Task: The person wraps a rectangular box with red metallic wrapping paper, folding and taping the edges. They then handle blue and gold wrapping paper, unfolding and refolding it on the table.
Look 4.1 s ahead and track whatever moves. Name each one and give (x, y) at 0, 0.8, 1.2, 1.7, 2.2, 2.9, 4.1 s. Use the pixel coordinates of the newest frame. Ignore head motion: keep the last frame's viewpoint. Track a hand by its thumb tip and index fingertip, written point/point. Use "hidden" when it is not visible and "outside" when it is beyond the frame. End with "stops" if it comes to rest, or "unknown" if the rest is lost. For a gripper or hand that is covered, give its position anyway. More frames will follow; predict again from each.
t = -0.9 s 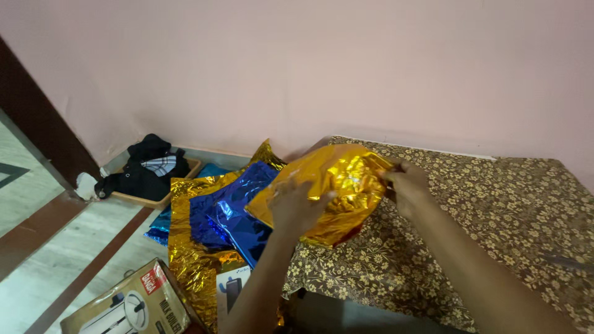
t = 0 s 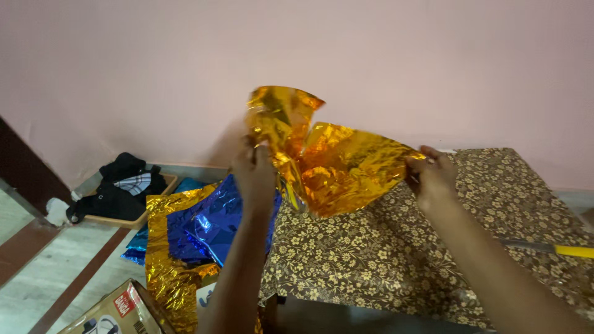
gold metallic wrapping paper: (325, 167) (380, 188) (388, 196) (374, 195) (369, 205) (363, 202) (371, 177)
left hand: (263, 144)/(260, 133) (295, 213)/(280, 189) (295, 203)/(290, 198) (287, 187)/(274, 170) (290, 207)/(289, 202) (288, 202)/(274, 206) (268, 206)/(257, 194)
right hand: (411, 162)/(419, 151) (516, 195)/(513, 180) (453, 183)/(459, 174) (374, 228)/(371, 199) (355, 197)/(357, 181) (347, 163)/(342, 169) (374, 164)/(373, 168)

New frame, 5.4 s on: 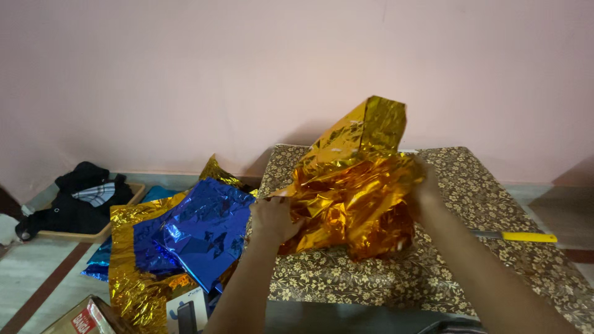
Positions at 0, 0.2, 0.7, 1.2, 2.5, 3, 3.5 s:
gold metallic wrapping paper: (353, 187) (363, 194) (375, 192) (392, 190) (385, 208) (395, 197) (392, 185)
left hand: (305, 222)/(284, 201) (307, 227)/(282, 205) (296, 233)/(272, 210) (263, 208)/(265, 200) (348, 183)/(352, 163) (327, 215)/(310, 183) (294, 205)/(266, 190)
right hand: (420, 162)/(401, 160) (434, 159)/(431, 153) (514, 153)/(501, 147) (591, 166)/(563, 156) (410, 175)/(415, 169) (427, 141)/(438, 154) (502, 135)/(513, 148)

